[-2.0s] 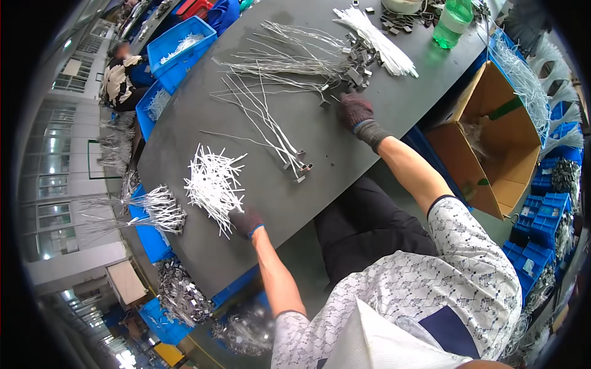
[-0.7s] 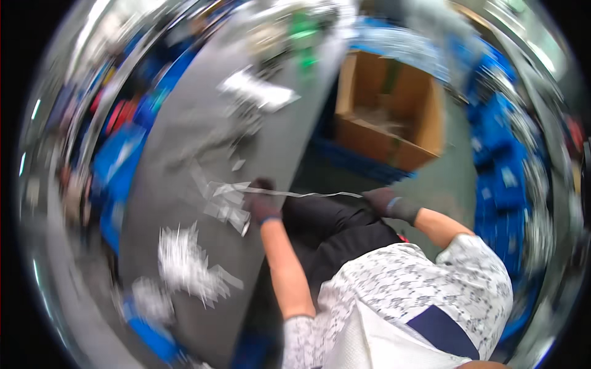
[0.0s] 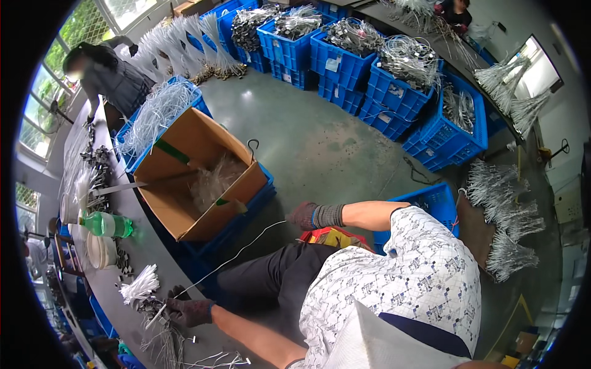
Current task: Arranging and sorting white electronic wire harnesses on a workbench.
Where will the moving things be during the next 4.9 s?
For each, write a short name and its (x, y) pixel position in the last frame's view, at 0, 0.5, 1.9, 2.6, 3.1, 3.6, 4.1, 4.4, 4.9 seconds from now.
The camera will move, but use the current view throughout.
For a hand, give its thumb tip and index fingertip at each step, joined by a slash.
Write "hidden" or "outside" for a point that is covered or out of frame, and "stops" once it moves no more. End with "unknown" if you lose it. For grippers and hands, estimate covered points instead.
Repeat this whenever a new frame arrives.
white wire with metal connector: (231, 259) (233, 263) outside hidden hidden hidden hidden hidden hidden
white wire with metal connector: hidden hidden (181, 368) outside (188, 347) (221, 314) (222, 339) (224, 339) (230, 327)
short white sleeve tube: (156, 316) (160, 332) (237, 347) hidden hidden hidden hidden hidden hidden
short white sleeve tube: hidden hidden outside outside outside outside outside outside (219, 362)
left hand: (165, 301)/(167, 296) (169, 317)/(170, 314) (237, 335)/(240, 329) outside (289, 368)/(291, 368) (217, 343)/(217, 342) (212, 366)/(213, 364) (216, 368)/(216, 364) (223, 337)/(223, 335)
right hand: (303, 223)/(296, 219) (298, 225)/(290, 219) (237, 330)/(229, 331) (200, 333)/(196, 329) (220, 295)/(220, 295) (259, 254)/(257, 253) (262, 243)/(262, 241) (265, 242)/(264, 240) (267, 246)/(266, 244)

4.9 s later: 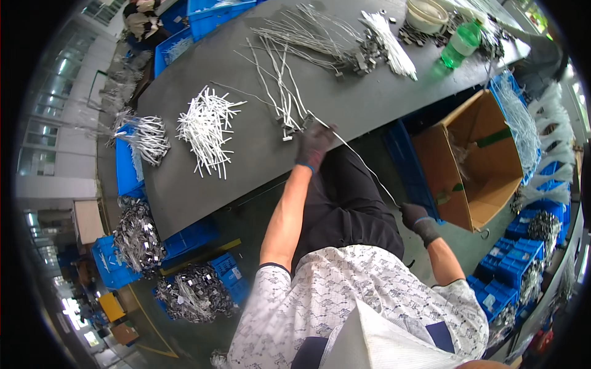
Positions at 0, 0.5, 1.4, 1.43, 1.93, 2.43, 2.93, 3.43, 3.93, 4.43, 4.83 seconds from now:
white wire with metal connector: (356, 155) (287, 91) hidden hidden hidden hidden hidden hidden hidden hidden hidden
white wire with metal connector: hidden hidden (310, 73) (314, 77) (365, 120) (337, 138) (341, 148) (308, 65) hidden hidden hidden
white wire with metal connector: hidden hidden hidden hidden hidden hidden hidden hidden (318, 59) (320, 63) (342, 73)
short white sleeve tube: hidden hidden hidden hidden (262, 129) (258, 88) (278, 97) (327, 121) hidden hidden hidden
left hand: (334, 131)/(333, 129) (339, 129)/(340, 131) (226, 172)/(220, 177) (225, 175)/(221, 181) (271, 132)/(273, 132) (279, 90)/(285, 94) (297, 109)/(298, 109) (338, 141)/(341, 140) (247, 145)/(244, 151) (229, 160)/(226, 167) (237, 153)/(233, 158)
right hand: (400, 210)/(400, 208) (349, 133)/(347, 129) (361, 117)/(361, 114) (360, 127)/(357, 123) (400, 189)/(399, 193) (401, 194)/(402, 197) (400, 199)/(401, 198) (339, 130)/(341, 122) (357, 70)/(366, 66) (354, 94)/(359, 99) (378, 122)/(374, 123)

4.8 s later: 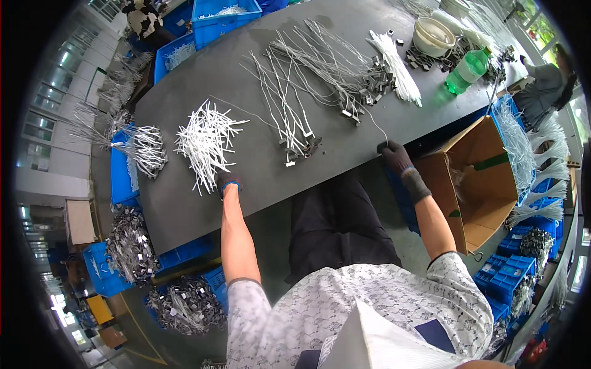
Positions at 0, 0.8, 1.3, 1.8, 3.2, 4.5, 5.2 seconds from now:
white wire with metal connector: (349, 97) (354, 150) (368, 149) (376, 169) (320, 131) (294, 113) hidden
short white sleeve tube: hidden (295, 135) (268, 151) (273, 148) (315, 127) (325, 149) hidden
left hand: (236, 171)/(232, 176) (288, 147)/(290, 147) (262, 167)/(259, 166) (266, 161)/(264, 160) (331, 135)/(335, 141) (322, 137)/(327, 140) (240, 177)/(235, 184)
right hand: (382, 150)/(378, 150) (397, 225)/(395, 221) (399, 219)/(399, 217) (406, 234)/(404, 232) (373, 195)/(370, 189) (353, 143)/(352, 142) (363, 127)/(376, 122)

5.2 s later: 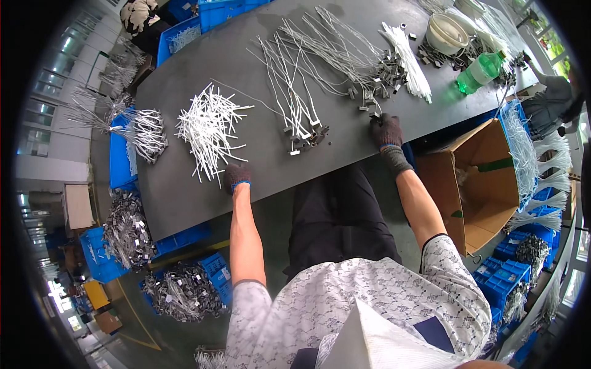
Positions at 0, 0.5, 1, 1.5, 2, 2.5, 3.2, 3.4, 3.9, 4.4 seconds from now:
white wire with metal connector: (351, 74) (359, 80) (361, 87) (378, 129) (386, 137) (379, 148) (392, 150) (395, 176) (396, 168) (374, 177)
left hand: (242, 164)/(236, 171) (243, 162)/(239, 170) (292, 157)/(296, 164) (386, 121)/(382, 119) (389, 132)/(386, 137) (369, 114)/(369, 122) (385, 126)/(382, 132) (375, 115)/(371, 115) (272, 159)/(270, 161) (242, 158)/(235, 160)
right hand: (371, 119)/(384, 115) (382, 132)/(382, 131) (382, 138)/(386, 137) (403, 196)/(404, 191) (415, 197)/(415, 192) (404, 209)/(401, 206) (411, 217)/(411, 212) (419, 246)/(418, 244) (416, 245)/(414, 236) (408, 239)/(405, 236)

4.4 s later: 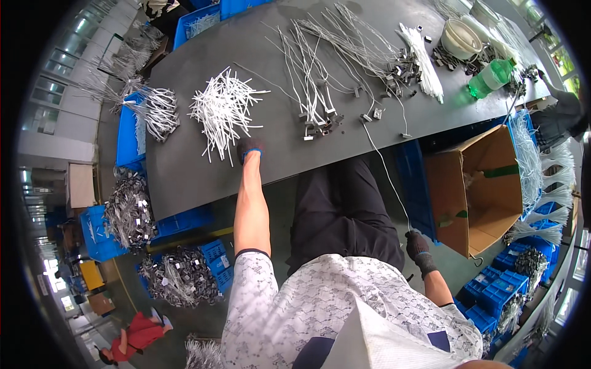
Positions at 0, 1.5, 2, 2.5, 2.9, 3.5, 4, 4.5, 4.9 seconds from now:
white wire with metal connector: (387, 173) (381, 101) (298, 112) (311, 97) (315, 80) hidden hidden hidden hidden
white wire with metal connector: hidden hidden hidden hidden hidden (329, 61) (363, 101) (390, 161) (369, 149)
short white sleeve tube: hidden (393, 120) (337, 134) (337, 127) (330, 122) hidden hidden hidden hidden
short white sleeve tube: hidden (258, 141) (258, 141) (258, 141) (258, 141) (253, 141) (263, 141) (294, 119) (311, 102)
left hand: (260, 140)/(253, 141) (380, 132)/(381, 138) (357, 143)/(357, 146) (354, 136)/(354, 137) (334, 114)/(335, 125) (262, 149)/(258, 157) (273, 149)/(278, 153) (301, 131)/(301, 131) (332, 103)/(335, 104)
right hand: (414, 238)/(411, 235) (393, 190)/(392, 185) (366, 156)/(375, 134) (345, 148)/(354, 132) (352, 109)/(352, 107) (348, 81)/(350, 81) (400, 167)/(403, 163) (414, 226)/(415, 224) (408, 212)/(409, 212)

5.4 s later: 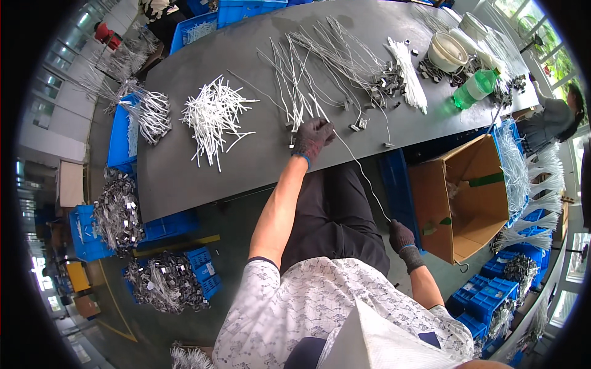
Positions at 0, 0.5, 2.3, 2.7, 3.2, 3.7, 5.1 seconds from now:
white wire with metal connector: (357, 163) (321, 101) hidden hidden hidden hidden hidden
white wire with metal connector: hidden hidden (348, 97) (344, 109) (373, 169) (395, 183) (365, 171)
white wire with metal connector: hidden hidden (346, 103) (346, 103) (352, 100) (366, 100) (353, 90)
short white sleeve tube: (320, 111) (351, 143) hidden hidden hidden hidden hidden
short white sleeve tube: hidden hidden (328, 138) (348, 132) (348, 100) (358, 94) (321, 114)
left hand: (328, 121)/(328, 123) (358, 149)/(359, 153) (328, 155)/(329, 157) (351, 144)/(349, 147) (355, 114)/(354, 116) (365, 108)/(364, 109) (339, 124)/(342, 125)
right hand: (392, 227)/(393, 227) (365, 159)/(360, 160) (373, 149)/(376, 143) (367, 154)/(369, 153) (405, 236)/(404, 232) (399, 252)/(398, 248) (392, 244)/(391, 240)

